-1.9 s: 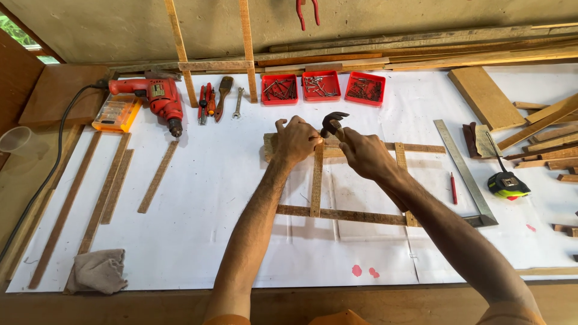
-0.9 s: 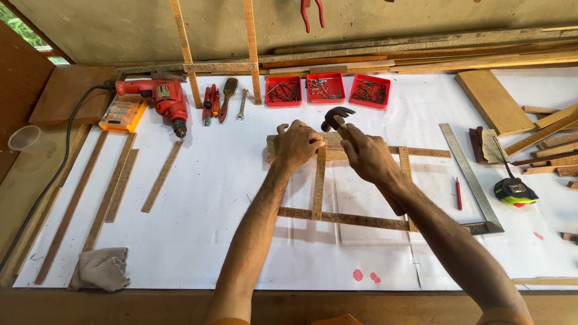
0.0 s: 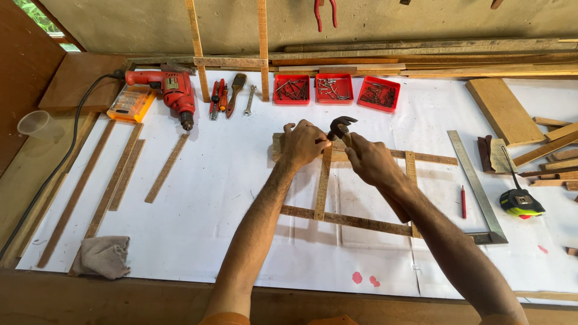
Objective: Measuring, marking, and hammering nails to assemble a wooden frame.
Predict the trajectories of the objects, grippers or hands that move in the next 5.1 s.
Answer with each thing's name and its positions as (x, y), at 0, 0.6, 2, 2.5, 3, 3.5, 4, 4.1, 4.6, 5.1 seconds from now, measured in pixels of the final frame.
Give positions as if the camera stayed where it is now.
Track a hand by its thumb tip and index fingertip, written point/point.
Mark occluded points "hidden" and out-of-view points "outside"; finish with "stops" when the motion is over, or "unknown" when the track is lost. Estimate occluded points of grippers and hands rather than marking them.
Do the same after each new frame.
claw hammer with wooden handle: (365, 161) (410, 156) (388, 144) (362, 143) (357, 144) (358, 146) (358, 148) (361, 144) (359, 152) (357, 155)
ladder-shaped wooden frame: (366, 189) (364, 188) (341, 185) (340, 189) (339, 190) stops
left hand: (330, 143)/(324, 146) (333, 158)/(327, 147) (326, 133)/(322, 125) (328, 138)/(306, 123) (326, 142)/(304, 131) (326, 142)/(306, 132) stops
right hand: (348, 149)/(349, 146) (385, 153)/(400, 151) (367, 130)/(376, 135) (344, 133)/(348, 134) (342, 135)/(345, 139) (343, 133)/(346, 133) (344, 136)/(347, 142) (346, 134)/(347, 138) (345, 137)/(347, 136) (343, 143)/(345, 141)

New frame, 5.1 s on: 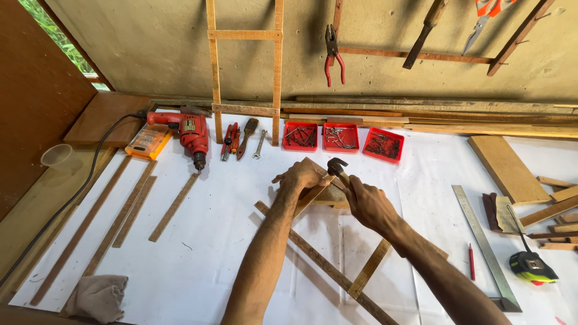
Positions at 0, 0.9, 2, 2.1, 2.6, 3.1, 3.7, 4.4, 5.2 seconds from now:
claw hammer with wooden handle: (361, 200) (362, 198) (360, 205) (359, 201) (362, 201) (359, 201) (356, 198) (357, 198) (372, 195)
right hand: (347, 187)/(350, 185) (351, 185)/(352, 181) (347, 191)/(350, 188) (346, 188)/(351, 187) (349, 189)/(352, 189) (346, 188)/(349, 188) (343, 187)/(348, 185) (342, 186)/(347, 189) (358, 184)/(360, 179)

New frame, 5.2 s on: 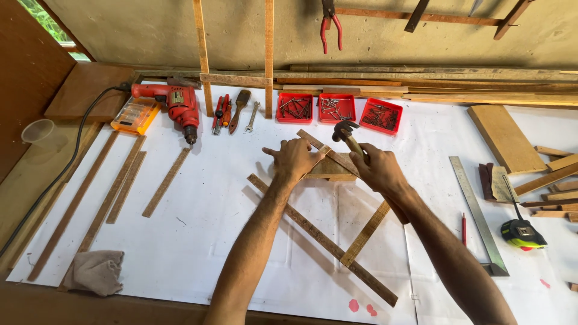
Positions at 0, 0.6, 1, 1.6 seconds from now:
claw hammer with wooden handle: (367, 165) (409, 175) (399, 174) (405, 193)
ladder-shaped wooden frame: (334, 204) (331, 202) (327, 202) (309, 204)
left hand: (325, 160)/(309, 154) (365, 187)/(379, 177) (360, 181)/(373, 180) (348, 187)/(361, 171)
right hand: (352, 154)/(355, 150) (395, 175)/(398, 172) (389, 175)/(394, 162) (375, 194)/(373, 179)

